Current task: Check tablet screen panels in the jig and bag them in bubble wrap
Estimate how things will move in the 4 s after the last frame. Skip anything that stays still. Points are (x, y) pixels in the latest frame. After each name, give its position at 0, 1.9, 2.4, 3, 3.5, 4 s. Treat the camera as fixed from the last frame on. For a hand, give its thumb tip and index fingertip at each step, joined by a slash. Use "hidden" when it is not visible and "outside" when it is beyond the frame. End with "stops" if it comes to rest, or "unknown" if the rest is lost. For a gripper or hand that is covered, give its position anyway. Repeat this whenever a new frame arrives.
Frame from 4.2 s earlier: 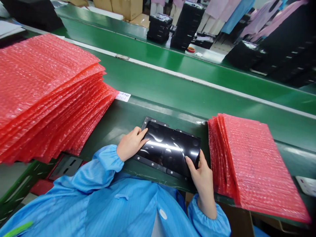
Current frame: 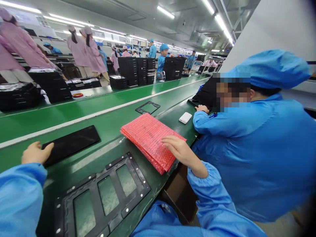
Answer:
black tablet screen panel: (70, 145) outside stops
black tablet screen panel: hidden (108, 165) (112, 170) (100, 193) (83, 184) (85, 183)
right hand: (166, 145)/(159, 142) (123, 166)/(122, 152) (126, 168)/(126, 153) (121, 186)/(109, 225) (115, 165)/(111, 161) (120, 163)/(116, 157)

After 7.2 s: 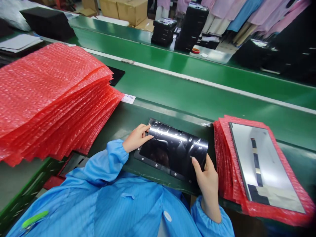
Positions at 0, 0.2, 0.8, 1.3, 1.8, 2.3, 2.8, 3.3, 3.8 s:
black tablet screen panel: (174, 151) (174, 150) (173, 151) (173, 150) (172, 147) (171, 149) (172, 149) (177, 130) (177, 132)
left hand: (153, 136)/(153, 128) (152, 136)/(153, 128) (151, 138)/(151, 128) (152, 138)/(152, 129) (151, 138)/(153, 130) (152, 150)/(153, 130) (153, 139)/(154, 128) (144, 120)/(148, 112) (149, 125)/(152, 119)
right hand: (194, 158)/(204, 149) (193, 158)/(203, 149) (192, 159)/(202, 151) (190, 159)/(201, 153) (190, 160)/(196, 147) (186, 154)/(193, 144) (185, 136)/(183, 133) (221, 160)/(211, 149) (208, 162)/(202, 149)

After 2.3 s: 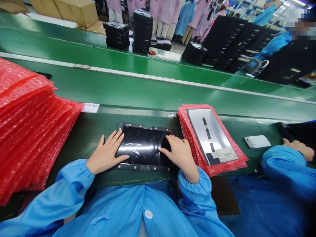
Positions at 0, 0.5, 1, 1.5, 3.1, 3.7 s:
black tablet screen panel: (143, 147) (143, 147) (140, 129) (141, 130) (137, 84) (137, 84)
black tablet screen panel: (211, 135) (211, 135) (211, 135) (211, 135) (212, 133) (152, 164)
left hand: (127, 154)/(125, 134) (124, 143)/(124, 132) (106, 126)/(110, 117) (112, 130)/(117, 123) (133, 133)/(134, 126) (126, 148)/(128, 118)
right hand: (160, 146)/(164, 135) (153, 131)/(151, 129) (183, 142)/(176, 135) (175, 147)/(170, 138) (230, 142)/(235, 147) (197, 157)/(189, 157)

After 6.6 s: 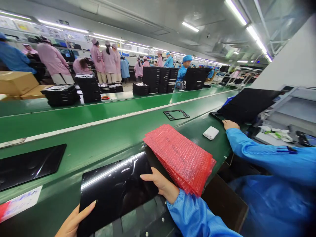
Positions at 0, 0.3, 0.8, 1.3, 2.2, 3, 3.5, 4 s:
left hand: (95, 203)/(96, 189) (97, 199)/(99, 186) (96, 200)/(101, 185) (97, 199)/(100, 185) (96, 200)/(100, 185) (96, 199)/(100, 185) (97, 199)/(100, 185) (95, 203)/(103, 188)

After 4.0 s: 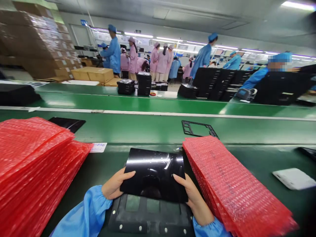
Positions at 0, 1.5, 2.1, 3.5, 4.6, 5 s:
black tablet screen panel: (155, 174) (155, 178) (156, 176) (158, 164) (168, 149) (155, 183)
black plastic tablet frame: (199, 130) (199, 130) (199, 130) (169, 132) (154, 198) hidden
left hand: (136, 172)/(142, 165) (135, 175)/(141, 165) (134, 170)/(141, 167) (156, 121)/(154, 123) (126, 183)/(128, 172) (119, 166)/(136, 172)
right hand: (174, 174)/(170, 168) (180, 193)/(176, 172) (174, 173)/(170, 165) (187, 171)/(182, 166) (185, 189)/(194, 169) (183, 190)/(179, 181)

